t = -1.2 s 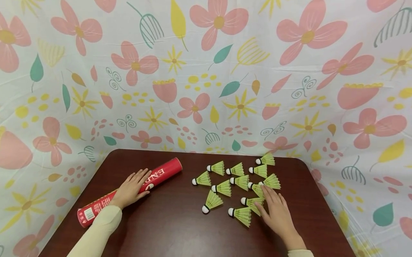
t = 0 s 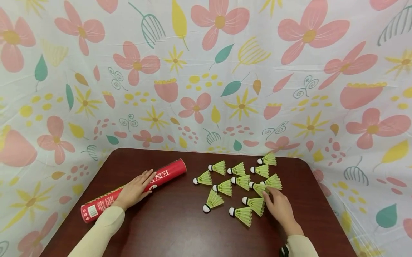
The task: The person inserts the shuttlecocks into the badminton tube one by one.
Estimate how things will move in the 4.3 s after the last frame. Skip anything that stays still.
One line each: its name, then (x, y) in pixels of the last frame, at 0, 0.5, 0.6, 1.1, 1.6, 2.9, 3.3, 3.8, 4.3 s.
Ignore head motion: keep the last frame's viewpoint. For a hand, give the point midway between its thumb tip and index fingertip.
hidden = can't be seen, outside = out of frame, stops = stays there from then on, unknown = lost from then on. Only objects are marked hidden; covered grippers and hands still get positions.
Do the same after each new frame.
red badminton tube: (134, 190) (134, 189) (134, 189) (136, 190) (136, 192) (138, 192) (140, 191) stops
yellow-green shuttlecock: (259, 188) (259, 188) (259, 188) (260, 187) (260, 184) (225, 164) (210, 165) (199, 170) (197, 171)
right hand: (271, 189) (272, 188) (272, 189) (275, 189) (276, 186) (241, 166) (225, 166) (214, 172) (208, 175)

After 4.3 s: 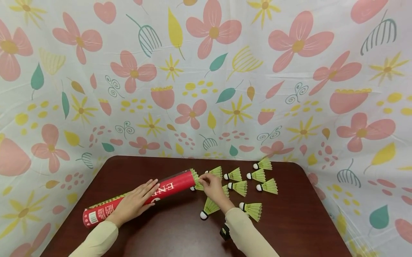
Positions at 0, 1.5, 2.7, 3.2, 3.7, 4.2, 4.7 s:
yellow-green shuttlecock: (199, 186) (199, 186) (201, 185) (202, 180) (204, 175) (202, 175) (197, 176)
right hand: (205, 180) (206, 178) (212, 185) (214, 181) (218, 177) (216, 176) (211, 178)

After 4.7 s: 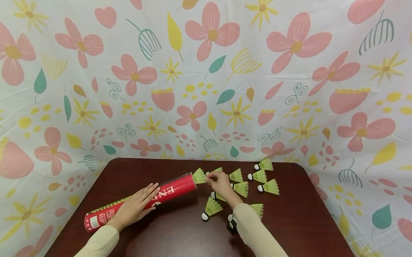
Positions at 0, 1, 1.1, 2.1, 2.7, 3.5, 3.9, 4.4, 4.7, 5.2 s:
yellow-green shuttlecock: (212, 208) (212, 208) (212, 208) (212, 208) (212, 208) (212, 208) (211, 209) (209, 203) (209, 196) (210, 187)
right hand: (212, 179) (208, 182) (207, 183) (204, 186) (207, 186) (219, 193) (222, 204) (223, 201) (223, 194) (224, 187)

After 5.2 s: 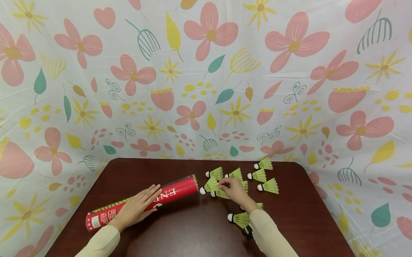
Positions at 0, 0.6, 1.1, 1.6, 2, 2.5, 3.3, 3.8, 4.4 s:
yellow-green shuttlecock: (209, 186) (207, 179) (203, 181) (201, 181) (201, 184) (200, 184) hidden hidden hidden
right hand: (224, 186) (222, 181) (216, 182) (212, 183) (209, 184) (207, 187) (211, 186) (226, 181) (234, 189)

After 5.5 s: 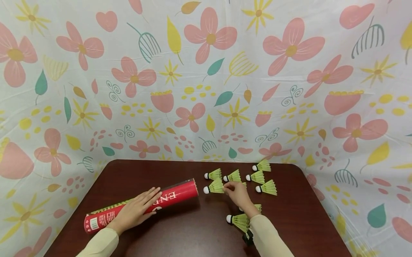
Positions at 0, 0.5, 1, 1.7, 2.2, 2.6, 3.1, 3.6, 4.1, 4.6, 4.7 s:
yellow-green shuttlecock: (214, 187) (208, 187) (202, 187) (200, 188) (199, 190) (199, 190) hidden hidden hidden hidden hidden
right hand: (229, 189) (224, 187) (217, 189) (212, 190) (210, 191) (208, 191) (207, 192) (209, 194) (223, 186) (252, 178) (256, 178)

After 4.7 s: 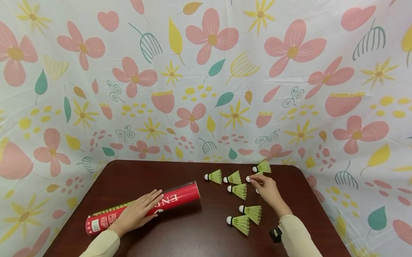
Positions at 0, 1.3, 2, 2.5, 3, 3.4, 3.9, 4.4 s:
yellow-green shuttlecock: (259, 191) (268, 189) (264, 182) (258, 179) (249, 178) (239, 178) (229, 178) (221, 181)
right hand: (256, 179) (282, 191) (277, 184) (271, 180) (262, 180) (252, 180) (242, 181) (234, 184)

